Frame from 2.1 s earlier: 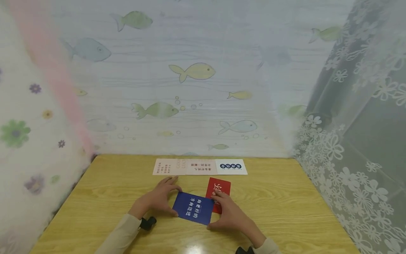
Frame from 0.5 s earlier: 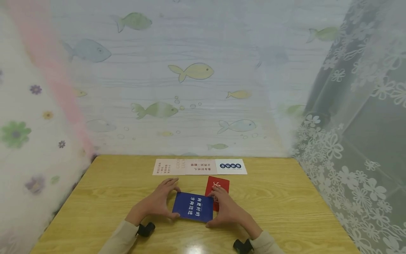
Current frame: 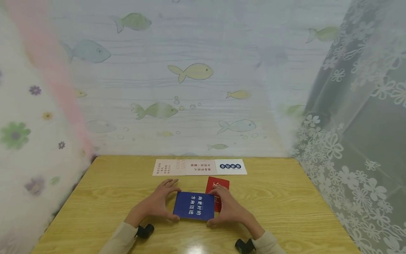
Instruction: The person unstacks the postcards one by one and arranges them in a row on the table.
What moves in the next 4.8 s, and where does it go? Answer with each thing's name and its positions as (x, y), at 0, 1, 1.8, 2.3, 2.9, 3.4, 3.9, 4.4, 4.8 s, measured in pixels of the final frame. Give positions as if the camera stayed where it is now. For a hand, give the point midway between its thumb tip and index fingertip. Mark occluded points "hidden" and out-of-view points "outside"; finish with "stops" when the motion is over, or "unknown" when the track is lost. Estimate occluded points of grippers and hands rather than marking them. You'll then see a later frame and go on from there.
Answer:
blue postcard with white text: (194, 205) (193, 202) (192, 198) (190, 195) (184, 188) (174, 179) (166, 175) (157, 168) (149, 166)
left hand: (179, 204) (177, 201) (174, 200) (171, 196) (165, 189) (157, 181) (148, 176) (141, 171) (134, 167)
right hand: (206, 208) (209, 203) (208, 197) (206, 194) (200, 188) (190, 179) (180, 174) (171, 167) (163, 165)

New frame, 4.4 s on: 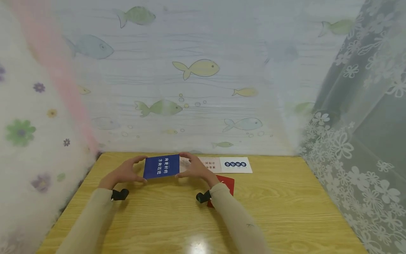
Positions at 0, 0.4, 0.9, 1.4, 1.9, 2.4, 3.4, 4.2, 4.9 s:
blue postcard with white text: (162, 166) (154, 163) (146, 161) (143, 163) stops
left hand: (145, 169) (138, 164) (131, 164) (128, 164) (126, 163) (127, 164) (144, 169) (192, 208) (221, 214)
right hand: (175, 165) (168, 163) (159, 161) (156, 162) (154, 162) (155, 163) (182, 160) (234, 182) (222, 179)

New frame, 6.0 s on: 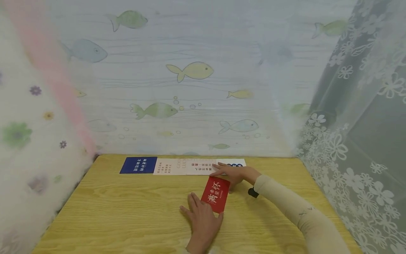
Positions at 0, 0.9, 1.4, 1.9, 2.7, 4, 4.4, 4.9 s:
red postcard with white text: (216, 193) (212, 202) (213, 205) (212, 207) (212, 211) (211, 214) (212, 215) (216, 210)
left hand: (211, 210) (200, 211) (197, 207) (194, 208) (192, 211) (194, 214) (194, 215) (199, 209)
right hand: (217, 183) (222, 194) (225, 198) (225, 201) (227, 209) (225, 215) (226, 215) (230, 211)

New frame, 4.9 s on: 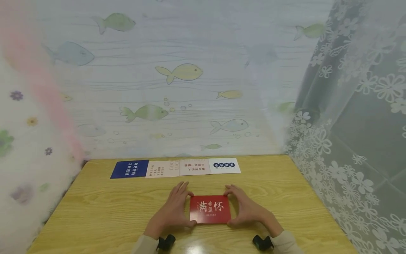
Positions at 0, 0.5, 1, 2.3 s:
red postcard with white text: (210, 210) (227, 198) (235, 188) (250, 168)
left hand: (194, 210) (211, 197) (221, 187) (236, 167)
right hand: (224, 209) (240, 198) (247, 189) (259, 169)

